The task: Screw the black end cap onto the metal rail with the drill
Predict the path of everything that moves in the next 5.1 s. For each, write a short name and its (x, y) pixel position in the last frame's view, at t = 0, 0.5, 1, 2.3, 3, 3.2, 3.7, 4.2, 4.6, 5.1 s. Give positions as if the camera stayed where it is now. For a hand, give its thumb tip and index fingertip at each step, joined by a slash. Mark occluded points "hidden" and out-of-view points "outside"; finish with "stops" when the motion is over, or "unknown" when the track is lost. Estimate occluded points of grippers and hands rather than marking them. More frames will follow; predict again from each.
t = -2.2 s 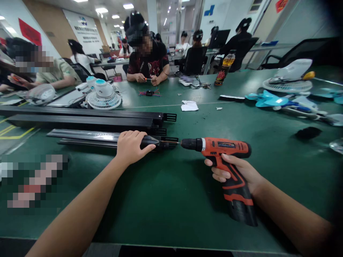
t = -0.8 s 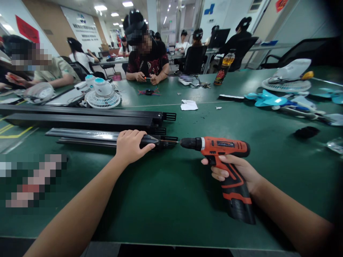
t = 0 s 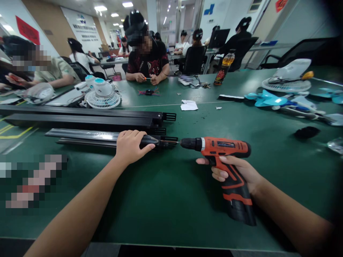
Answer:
right hand: (215, 157)/(202, 159) (217, 154)/(210, 163) stops

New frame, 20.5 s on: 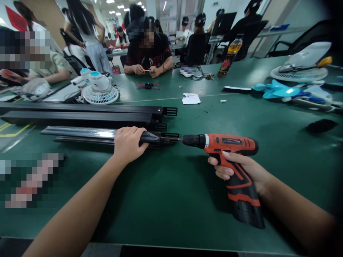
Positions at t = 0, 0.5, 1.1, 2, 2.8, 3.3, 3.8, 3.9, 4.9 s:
right hand: (218, 152)/(214, 163) (219, 152)/(214, 162) (219, 153)/(215, 163) (220, 152)/(214, 163) (219, 152)/(213, 162) (219, 152)/(213, 162) (219, 152)/(214, 160) (218, 152)/(213, 161) (223, 152)/(211, 154)

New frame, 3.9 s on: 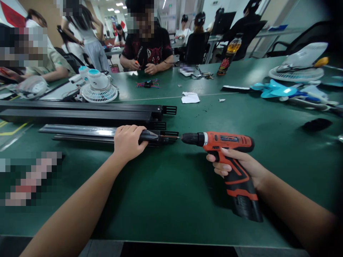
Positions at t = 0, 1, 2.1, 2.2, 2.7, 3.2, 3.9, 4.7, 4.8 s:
right hand: (218, 150)/(213, 159) (221, 150)/(210, 152) (221, 150)/(213, 160) stops

